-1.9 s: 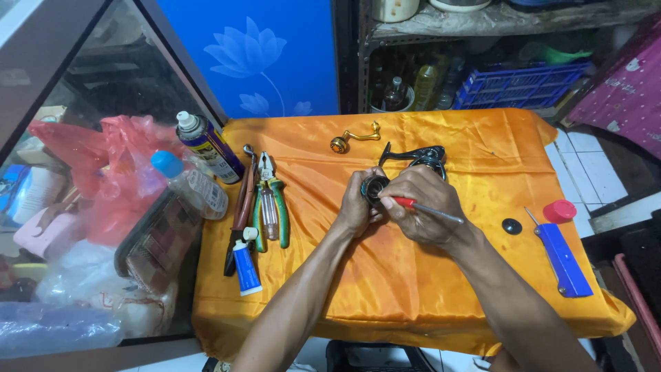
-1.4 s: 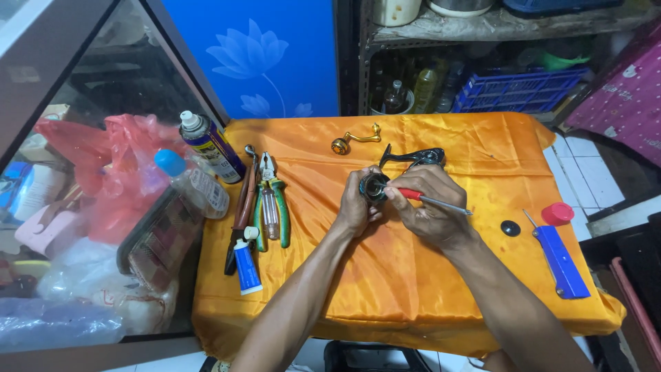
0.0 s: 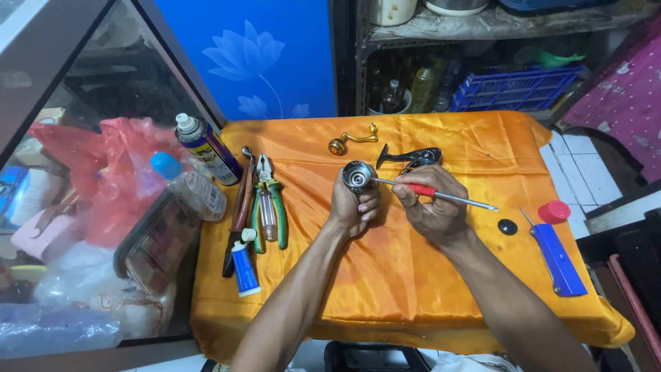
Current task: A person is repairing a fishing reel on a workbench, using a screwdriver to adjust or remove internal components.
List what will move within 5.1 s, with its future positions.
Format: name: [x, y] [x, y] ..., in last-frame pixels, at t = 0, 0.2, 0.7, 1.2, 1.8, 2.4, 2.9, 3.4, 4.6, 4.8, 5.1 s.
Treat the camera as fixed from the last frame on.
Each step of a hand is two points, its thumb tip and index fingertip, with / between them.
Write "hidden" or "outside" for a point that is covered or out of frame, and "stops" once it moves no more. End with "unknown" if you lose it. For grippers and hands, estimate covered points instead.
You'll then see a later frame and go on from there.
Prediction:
black fishing reel spool: [357, 177] [361, 178] [367, 183] [370, 187] [369, 189] [370, 190] [371, 190] [359, 186] [371, 193] stops
red-handled screwdriver: [428, 191] [426, 192] [416, 191] [414, 194] [420, 201] [416, 202] [414, 202] [439, 207] [415, 211] stops
left hand: [355, 168]/[371, 184] [358, 170]/[375, 186] [361, 167]/[374, 188] [362, 166]/[377, 178] [361, 165]/[375, 179] [359, 167]/[375, 180] [362, 167]/[376, 181] [356, 167]/[375, 184] [368, 170]/[383, 184] stops
right hand: [396, 184]/[398, 182] [395, 184]/[397, 180] [384, 184]/[383, 182] [381, 185]/[381, 184] [389, 193]/[388, 195] [385, 192]/[385, 193] [386, 192]/[384, 199] [411, 196]/[401, 192] [388, 202]/[382, 206] stops

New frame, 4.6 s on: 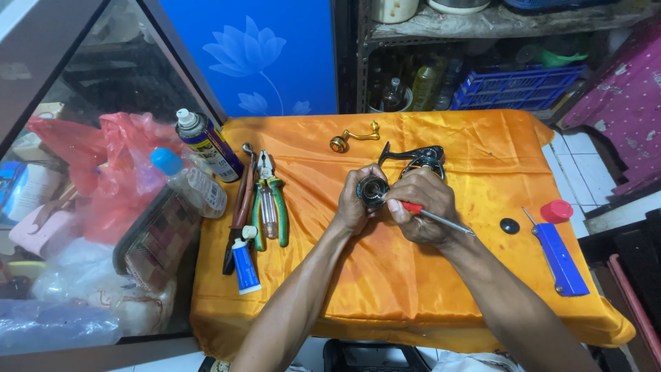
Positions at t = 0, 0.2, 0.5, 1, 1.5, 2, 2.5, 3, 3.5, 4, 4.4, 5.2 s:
black fishing reel spool: [372, 191] [373, 191] [373, 192] [374, 190] [356, 182] [334, 171] [326, 169] [339, 172] [357, 185] [367, 195] [370, 196] [356, 190]
red-handled screwdriver: [417, 209] [419, 208] [419, 207] [419, 203] [441, 196] [428, 197] [413, 204] [402, 235] [434, 219] [432, 215] [418, 214] [448, 199]
left hand: [369, 168]/[384, 182] [371, 167]/[385, 180] [371, 169]/[385, 184] [369, 167]/[383, 181] [351, 163]/[377, 175] [332, 161]/[351, 170] [320, 165]/[343, 169] [330, 163]/[355, 171] [351, 165]/[370, 180] [362, 174]/[373, 185] [362, 175]/[374, 186] [352, 166]/[371, 185]
right hand: [390, 200]/[384, 204] [393, 198]/[387, 204] [391, 196]/[387, 202] [392, 191]/[388, 197] [415, 185]/[405, 189] [400, 190]/[392, 194] [385, 197]/[379, 198] [380, 225]/[370, 221] [411, 213]/[396, 203] [408, 214]/[396, 209] [389, 209]/[389, 209] [439, 195]/[420, 186]

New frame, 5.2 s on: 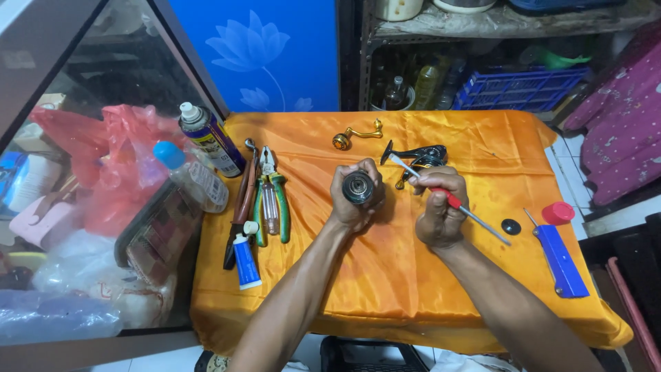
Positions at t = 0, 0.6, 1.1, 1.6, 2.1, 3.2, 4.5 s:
black fishing reel spool: [357, 187] [366, 187] [378, 193] [377, 192] [328, 168] [330, 171] [331, 166]
red-handled screwdriver: [450, 198] [438, 224] [425, 215] [435, 219] [410, 209] [359, 205] [366, 191]
left hand: [354, 164]/[373, 183] [367, 167]/[383, 186] [380, 169]/[393, 191] [379, 169]/[391, 191] [327, 161]/[344, 164] [330, 162]/[347, 168] [322, 156]/[343, 161]
right hand: [442, 194]/[422, 185] [412, 216]/[399, 216] [400, 205]/[391, 210] [411, 209]/[401, 214] [385, 202]/[376, 202] [370, 198]/[359, 184] [377, 201]/[358, 180]

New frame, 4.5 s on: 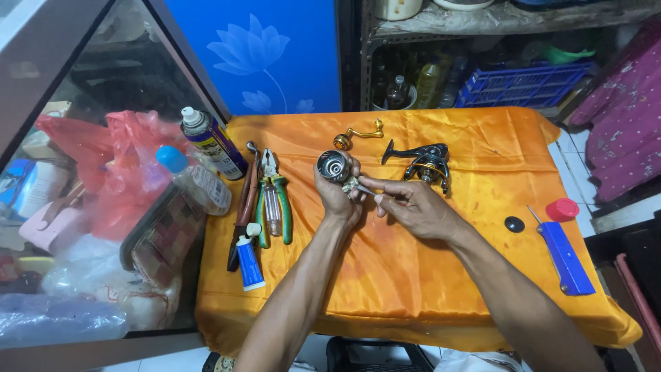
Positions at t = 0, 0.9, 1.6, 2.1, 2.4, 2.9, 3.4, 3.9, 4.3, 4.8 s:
black fishing reel spool: [334, 166] [332, 173] [352, 177] [346, 175] [348, 177] [357, 178] [360, 181] [362, 184] [361, 182] [348, 170]
red-handled screwdriver: [369, 191] hidden hidden hidden hidden [412, 187] hidden hidden hidden hidden
crumpled dirty tissue wad: [351, 186] [354, 187] [360, 200] [356, 195] [359, 194] [361, 200] [361, 202] [363, 205] [363, 203] [358, 192]
small torn piece of tissue: hidden [373, 152] [365, 155] [367, 163] [371, 162] [376, 160] [387, 154] [396, 163] [398, 164] [406, 160]
left hand: [324, 157]/[346, 162] [319, 164]/[342, 168] [339, 158]/[363, 166] [334, 155]/[354, 166] [336, 157]/[356, 167] [347, 158]/[369, 164] [352, 162]/[380, 155] [357, 167]/[387, 159] [351, 164]/[381, 166] [340, 161]/[363, 167]
right hand: [379, 201]/[361, 181] [395, 168]/[380, 144] [392, 174]/[378, 156] [390, 178]/[372, 160] [391, 178]/[374, 159] [390, 170]/[374, 155] [401, 166]/[395, 134] [394, 164]/[387, 149] [401, 162]/[388, 159] [409, 155]/[392, 164]

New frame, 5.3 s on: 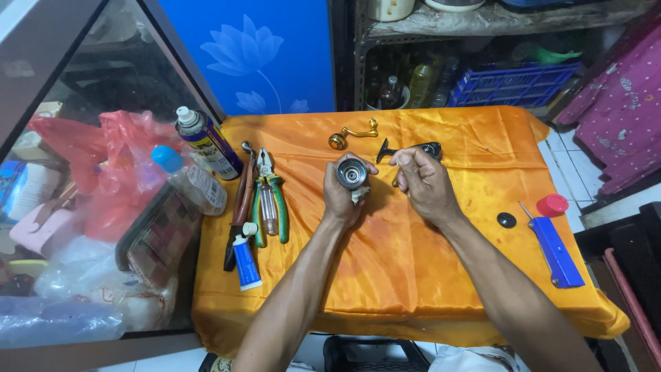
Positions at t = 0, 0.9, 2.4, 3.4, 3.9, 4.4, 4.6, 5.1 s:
small torn piece of tissue: [402, 158] hidden hidden [407, 164] [408, 165] [407, 164] [399, 169] [377, 180]
right hand: [403, 156]/[390, 162] [416, 155]/[398, 164] [410, 159]/[400, 147] [397, 166]/[395, 154] [405, 168]/[399, 153] [402, 165]/[397, 155] [395, 170]/[387, 160] [384, 181]/[372, 167]

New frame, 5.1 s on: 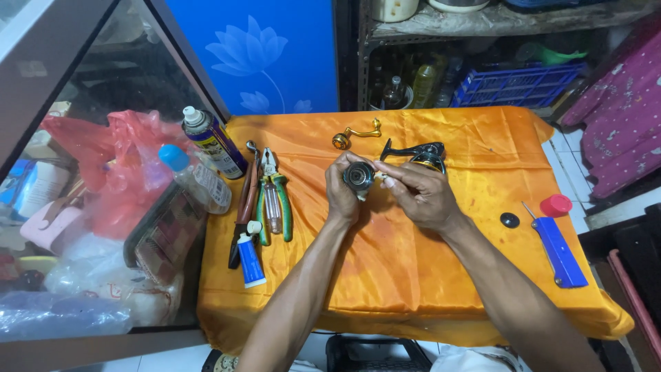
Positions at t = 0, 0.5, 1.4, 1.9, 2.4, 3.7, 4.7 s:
black fishing reel spool: [358, 176] [359, 176] [368, 184] [368, 186] [359, 179] [366, 186] [369, 186]
red-handled screwdriver: hidden [469, 179] [408, 181] [459, 245] [455, 221] [398, 205] [399, 210]
small torn piece of tissue: [381, 177] [364, 176] [369, 193] [367, 193] [360, 187] [368, 191] [369, 192]
left hand: [347, 159]/[363, 167] [350, 162]/[366, 167] [363, 166]/[375, 178] [365, 168]/[382, 182] [354, 162]/[371, 174] [365, 164]/[379, 177] [367, 165]/[379, 177]
right hand: [388, 178]/[376, 164] [374, 179]/[370, 172] [417, 190]/[417, 181] [430, 239]/[422, 241] [440, 238]/[421, 232] [379, 207]/[372, 198] [383, 213]/[377, 203]

